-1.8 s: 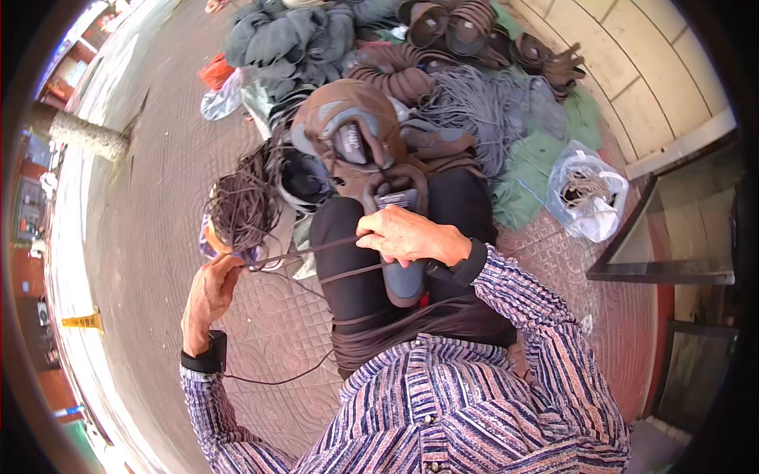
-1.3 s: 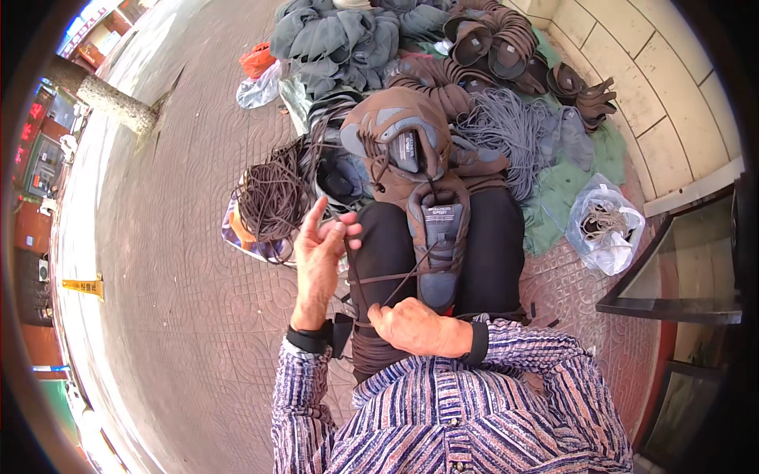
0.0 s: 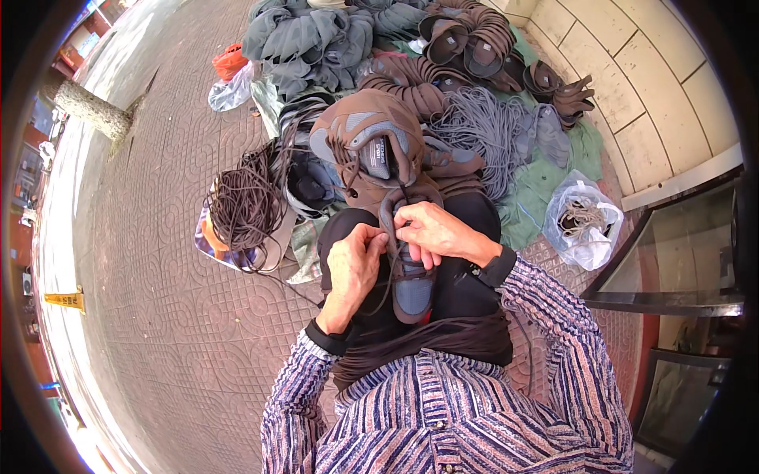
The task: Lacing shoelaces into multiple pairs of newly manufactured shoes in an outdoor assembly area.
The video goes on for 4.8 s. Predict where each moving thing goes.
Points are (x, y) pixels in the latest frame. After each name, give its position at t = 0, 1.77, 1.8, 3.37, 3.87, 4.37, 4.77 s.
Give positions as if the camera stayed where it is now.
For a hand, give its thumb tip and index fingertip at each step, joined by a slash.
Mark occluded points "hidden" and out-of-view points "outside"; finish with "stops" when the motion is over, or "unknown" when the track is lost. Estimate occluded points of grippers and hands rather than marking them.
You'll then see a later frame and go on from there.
brown and blue shoe upper: (410, 255) (416, 238) (416, 238) (409, 242) (410, 250) (410, 250) (408, 244)
brown shoelace: (390, 261) (302, 323) (299, 324) (394, 262) (403, 250) (468, 242) (441, 254)
left hand: (382, 234)/(378, 235) (201, 315)/(202, 314) (203, 308)/(205, 307) (388, 268)/(385, 270) (400, 287)/(392, 281) (389, 277)/(385, 271) (410, 273)/(410, 257)
right hand: (403, 232)/(400, 236) (386, 323)/(394, 319) (379, 339)/(386, 332) (407, 266)/(406, 267) (438, 210)/(425, 203) (609, 208)/(605, 203) (492, 231)/(492, 228)

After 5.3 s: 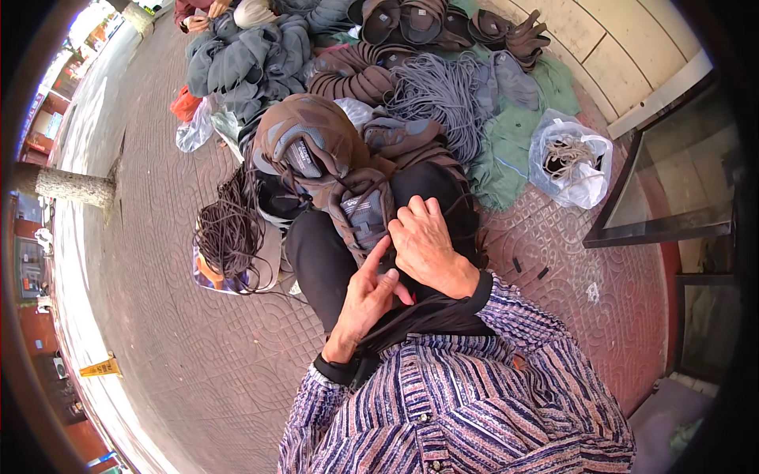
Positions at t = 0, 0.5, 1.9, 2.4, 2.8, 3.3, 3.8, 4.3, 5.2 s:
brown and blue shoe upper: (372, 231) (377, 235) (363, 247) (363, 247) (363, 247) (363, 247) stops
brown shoelace: (388, 252) (383, 244) (368, 238) (371, 252) (372, 258) (361, 262) (364, 257) (358, 249) (378, 191)
left hand: (393, 268)/(386, 240) (378, 241)/(377, 233) (329, 210)/(331, 192) (394, 248)/(402, 218) (168, 277)/(183, 260) (341, 246)/(341, 247) (347, 242)/(346, 244) (336, 259)/(345, 273) (331, 267)/(339, 246)
right hand: (400, 243)/(402, 238) (403, 245)/(397, 234) outside unknown

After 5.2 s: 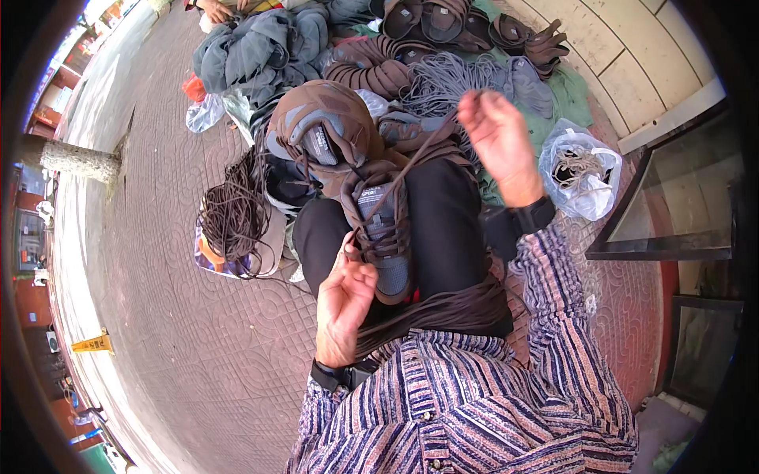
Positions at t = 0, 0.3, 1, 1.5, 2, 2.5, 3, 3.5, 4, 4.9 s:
brown shoelace: (397, 180) (445, 155) (313, 230) (374, 229) (376, 230) (376, 230) (377, 222) (438, 205) (381, 237) (469, 207)
left hand: (341, 254)/(350, 233) (330, 247)/(327, 227) (205, 186)/(225, 154) (364, 221)/(360, 214) (360, 228)/(356, 227) (371, 222)/(372, 219) (369, 220)/(366, 215) (328, 217)/(340, 195) (359, 237)/(364, 225) (426, 223)/(423, 210)
right hand: (492, 91)/(484, 93) (591, 69)/(581, 58) (453, 97)/(444, 58) (390, 221)/(391, 209) (391, 223)/(390, 211) (388, 225)/(389, 212) (385, 227)/(390, 217) (551, 181)/(551, 175) (393, 226)/(400, 214) (563, 210)/(558, 200)

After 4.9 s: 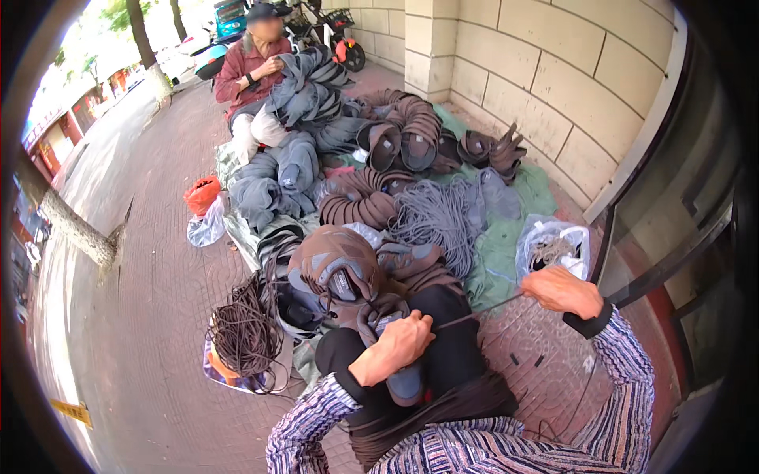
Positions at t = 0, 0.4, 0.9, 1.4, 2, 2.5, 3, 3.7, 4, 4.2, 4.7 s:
brown and blue shoe upper: (395, 338) (398, 344) (394, 339) (403, 341) (418, 338) (407, 351) stops
brown shoelace: (463, 318) (481, 318) (416, 350) (400, 345) (403, 336) (393, 344) (359, 321) (399, 304) (375, 304) (386, 295) (401, 293)
left hand: (430, 337)/(426, 327) (458, 350)/(457, 347) (405, 356)/(404, 346) (392, 336)/(392, 330) (396, 333)/(396, 329) (380, 334)/(375, 337) (269, 316)/(283, 306) (370, 287)/(379, 295) (363, 273)/(372, 272) (379, 286)/(379, 278) (386, 313)/(405, 310)
right hand: (537, 300)/(531, 293) (518, 286)/(512, 277) (425, 321)/(423, 318) (419, 339)/(419, 334) (418, 333)/(413, 319) (410, 344)/(418, 338) (416, 320)/(416, 315) (392, 245)/(405, 247) (379, 269)/(373, 259) (380, 283)/(373, 270) (405, 269)/(405, 262)

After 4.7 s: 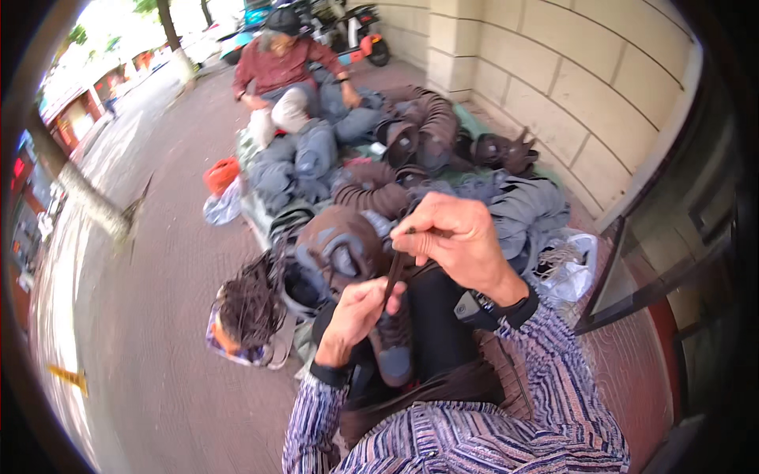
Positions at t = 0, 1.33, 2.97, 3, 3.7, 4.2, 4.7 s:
brown shoelace: (394, 270) (381, 300) (396, 299) (396, 299) (399, 304) (405, 301) (398, 328)
left hand: (379, 291)/(399, 291) (387, 294)/(390, 302) (404, 302)/(404, 302) (404, 303)/(404, 303) (397, 297)/(403, 303) (411, 315)/(408, 315) (369, 282)/(387, 266)
right hand: (396, 243)/(396, 237) (393, 308)/(385, 284) (409, 298)/(411, 292) (410, 299)/(411, 293) (404, 305)/(412, 292) (415, 275)/(411, 278) (372, 301)/(367, 288)

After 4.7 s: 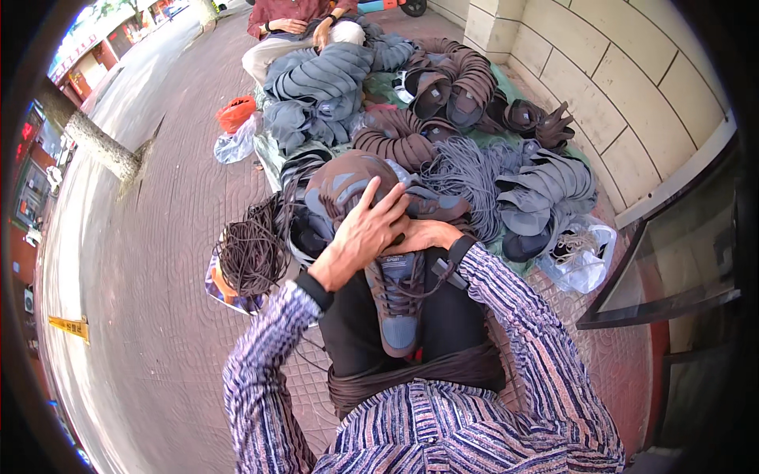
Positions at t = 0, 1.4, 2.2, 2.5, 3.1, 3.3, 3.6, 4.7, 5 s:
brown and blue shoe upper: (397, 284) (348, 261) (340, 234) (336, 240) (335, 252) (342, 249) stops
brown and blue shoe upper: hidden (399, 274) (388, 298) (388, 298) (386, 295) stops
brown shoelace: hidden hidden hidden hidden hidden hidden (401, 349) (433, 340) (404, 362)
left hand: (387, 235)/(409, 220) (355, 257)/(368, 229) (374, 256)/(367, 248) (346, 267)/(355, 255) (359, 274)/(358, 259) (351, 304)/(348, 290) (394, 361)/(396, 340) (182, 388)/(183, 382) (218, 406)/(215, 407)
right hand: (386, 255)/(382, 240) (337, 295)/(316, 277) (383, 250)/(391, 247) (373, 246)/(387, 233) (397, 271)/(394, 247) (417, 350)/(419, 344) (415, 350)/(415, 350) (559, 266)/(556, 261) (519, 268)/(514, 265)

